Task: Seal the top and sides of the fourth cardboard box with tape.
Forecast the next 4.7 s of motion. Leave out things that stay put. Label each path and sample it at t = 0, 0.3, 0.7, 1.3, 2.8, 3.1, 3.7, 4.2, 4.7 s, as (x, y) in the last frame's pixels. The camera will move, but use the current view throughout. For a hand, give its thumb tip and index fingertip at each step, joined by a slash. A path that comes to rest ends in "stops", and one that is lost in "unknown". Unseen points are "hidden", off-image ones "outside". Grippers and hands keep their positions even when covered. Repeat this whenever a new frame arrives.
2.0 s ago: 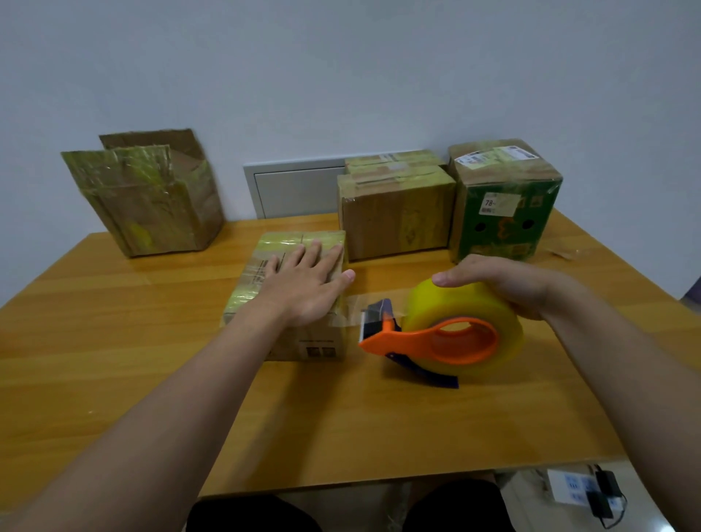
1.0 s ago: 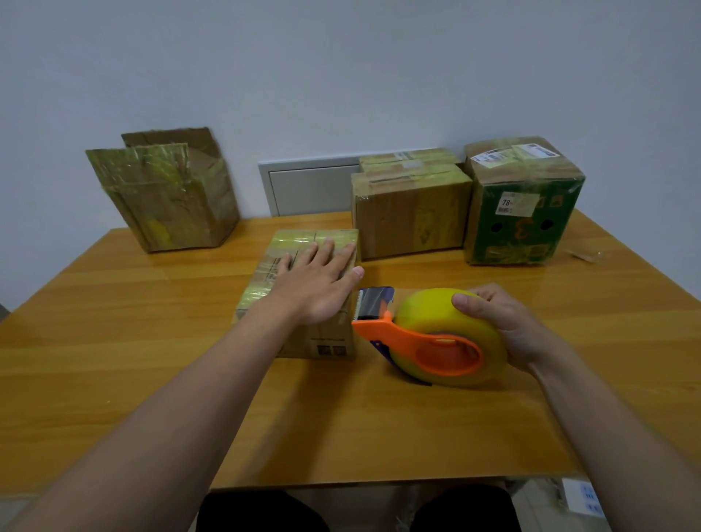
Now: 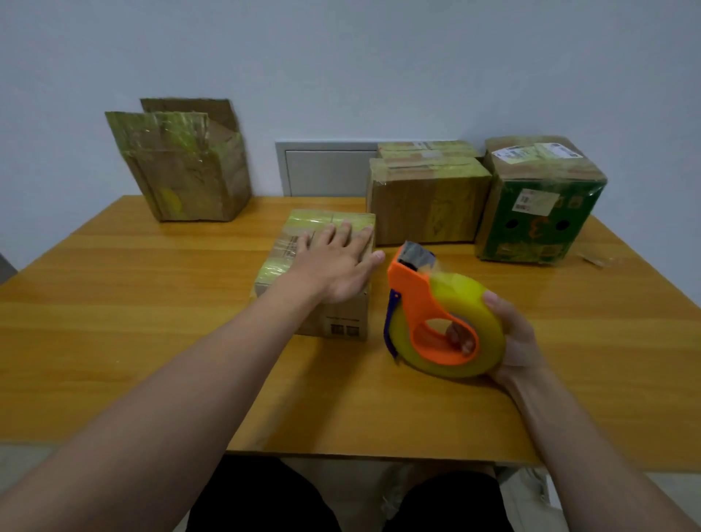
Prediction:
orange tape dispenser with yellow tape roll: (440, 321) (444, 322) (450, 317) (462, 309) (446, 297) stops
left hand: (378, 250)/(368, 223) (382, 253)/(368, 224) (369, 255)/(371, 244) (385, 270)/(371, 240) (244, 257)/(290, 250) (287, 283)/(265, 253) (271, 302)/(266, 266) (255, 291)/(269, 271) (271, 258)/(274, 243)
right hand: (483, 303)/(451, 322) (483, 300)/(449, 316) (475, 289)/(463, 309) (442, 252)/(462, 283) (350, 276)/(322, 279) (315, 298)/(328, 278) (359, 282)/(361, 253) (394, 270)/(376, 245) (381, 267)/(373, 249)

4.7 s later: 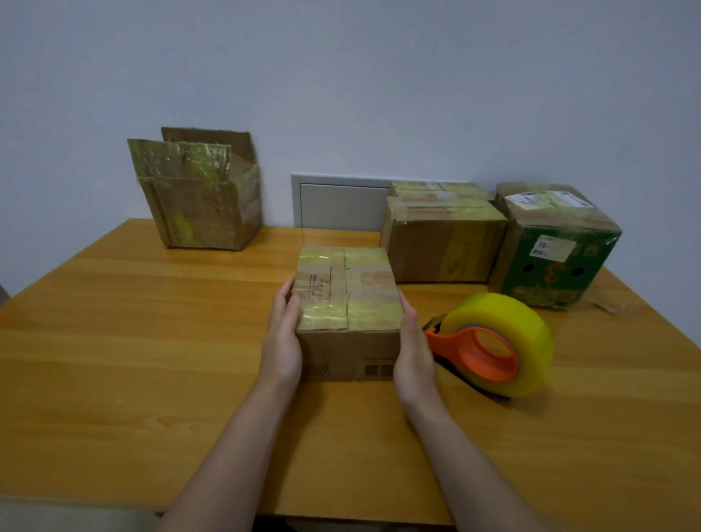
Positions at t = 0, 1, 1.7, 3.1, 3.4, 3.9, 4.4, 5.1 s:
small taped cardboard box: (347, 312) (330, 317) (329, 318) (310, 287) (365, 306) (366, 308) (353, 315) (353, 315)
orange tape dispenser with yellow tape roll: (491, 346) (491, 346) (491, 346) (491, 346) (491, 346) (504, 352) (541, 317) (460, 287)
left hand: (295, 293)/(296, 276) (309, 296)/(313, 280) (282, 308)/(301, 308) (369, 317)/(342, 287) (355, 323)/(355, 308) (358, 326)/(342, 311) (437, 282)/(449, 250) (382, 275)/(383, 261)
right hand: (412, 308)/(398, 287) (355, 315)/(346, 293) (366, 301)/(345, 309) (333, 364)/(333, 338) (485, 301)/(487, 291) (527, 311)/(517, 340) (615, 300)/(576, 313) (497, 253)/(492, 282)

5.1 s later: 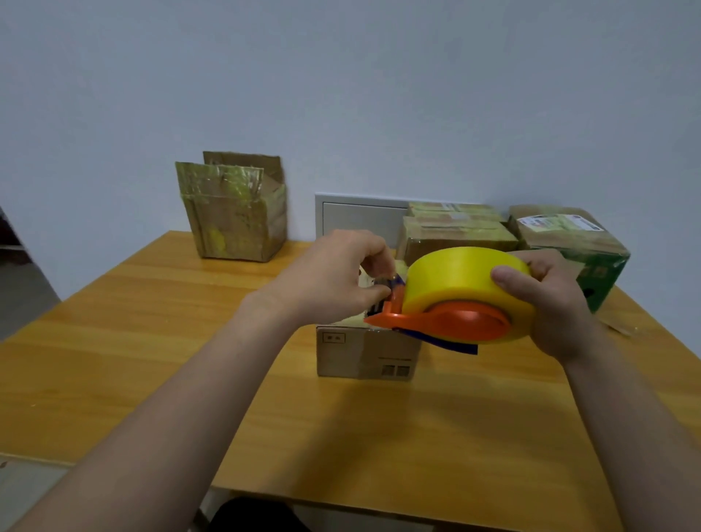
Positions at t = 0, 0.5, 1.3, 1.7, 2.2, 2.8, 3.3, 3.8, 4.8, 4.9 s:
small taped cardboard box: (367, 329) (367, 329) (367, 329) (367, 329) (367, 329) (367, 329) (367, 329) (367, 329) (362, 312) (362, 312)
orange tape dispenser with yellow tape roll: (460, 298) (437, 292) (450, 309) (469, 309) (501, 309) (488, 336) (472, 344) (470, 349) (464, 355) (465, 355)
left hand: (393, 286)/(394, 275) (361, 292)/(363, 281) (351, 282)/(345, 285) (321, 280)/(318, 284) (330, 289)/(325, 293) (325, 310)/(324, 314) (317, 318)/(315, 322) (321, 322)/(306, 327) (429, 300)/(414, 272) (428, 300)/(413, 272)
right hand: (492, 269)/(490, 296) (450, 257)/(462, 278) (463, 248)/(438, 260) (504, 263)/(454, 266) (495, 243)/(483, 259) (474, 277)/(471, 307) (451, 291)/(456, 319) (449, 295)/(452, 321) (455, 302)/(439, 317) (457, 300)/(440, 318)

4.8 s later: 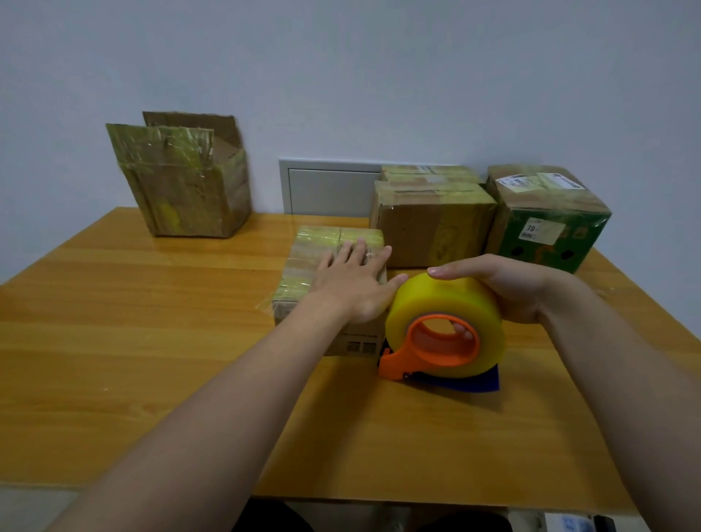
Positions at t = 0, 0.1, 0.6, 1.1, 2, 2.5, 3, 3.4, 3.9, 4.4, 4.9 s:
orange tape dispenser with yellow tape roll: (441, 331) (443, 331) (462, 328) (486, 332) (488, 351) (484, 351) (492, 354) (472, 345) (485, 348) (490, 352) (489, 357)
right hand: (431, 274)/(414, 289) (433, 271)/(416, 290) (446, 261)/(431, 277) (466, 261)/(448, 283) (540, 309)/(474, 314) (505, 326)/(482, 316) (450, 284)/(463, 319) (481, 287)/(460, 290) (510, 295)/(478, 301) (538, 311)/(480, 313) (498, 322)/(481, 309)

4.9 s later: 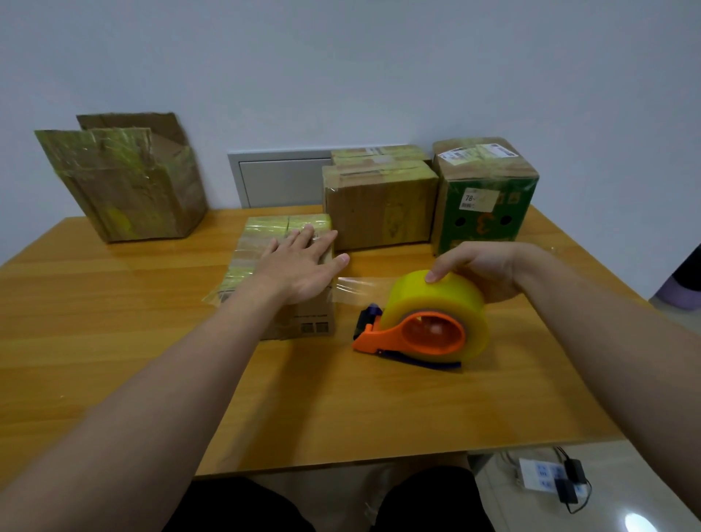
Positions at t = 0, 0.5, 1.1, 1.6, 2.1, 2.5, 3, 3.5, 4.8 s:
orange tape dispenser with yellow tape roll: (428, 321) (435, 302) (431, 308) (422, 311) (410, 311) (409, 310) (424, 314) (431, 314) (405, 316)
right hand: (429, 287)/(422, 278) (422, 259)/(417, 264) (458, 278)/(426, 274) (441, 279)/(422, 295) (433, 279)/(408, 294) (432, 281)/(409, 290) (449, 287)/(424, 291) (441, 279)/(430, 301) (438, 291)/(407, 299)

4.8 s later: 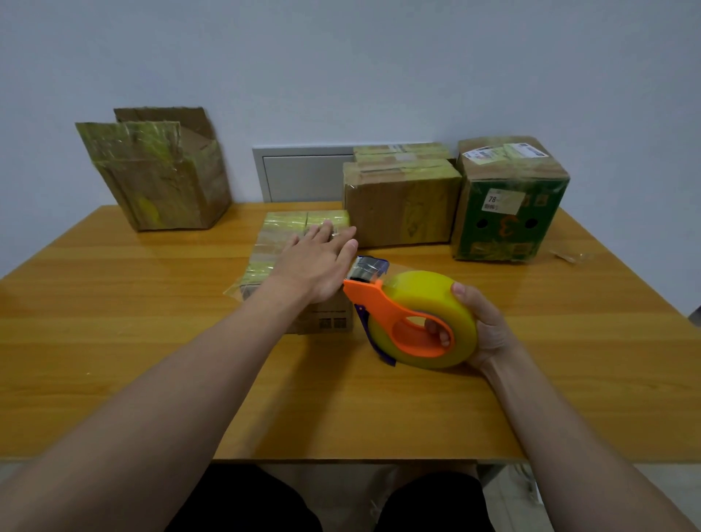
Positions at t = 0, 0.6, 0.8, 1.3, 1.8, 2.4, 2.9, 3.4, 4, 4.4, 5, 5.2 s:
small taped cardboard box: (300, 271) (300, 271) (301, 270) (301, 271) (296, 270) (290, 272) (293, 272) (295, 269) (298, 265) (294, 264) (274, 268) (276, 269)
orange tape dispenser with yellow tape roll: (417, 317) (439, 290) (454, 283) (448, 274) stops
left hand: (352, 239)/(352, 222) (357, 245)/(350, 223) (360, 247)/(351, 224) (358, 240)/(352, 223) (264, 223)/(261, 218) (247, 275)/(236, 288) (242, 278)/(229, 278) (303, 285)/(309, 247) (262, 254)/(279, 247) (259, 256)/(262, 227) (273, 248)/(283, 253) (246, 258)/(237, 240)
right hand: (452, 294)/(421, 300) (463, 245)/(451, 263) (452, 227)/(461, 254) (428, 220)/(455, 244) (317, 235)/(322, 232) (350, 266)/(352, 290) (351, 271)/(349, 287) (294, 292)/(289, 240) (350, 256)/(335, 239) (310, 267)/(335, 231) (309, 273)/(308, 242) (310, 272)/(315, 240)

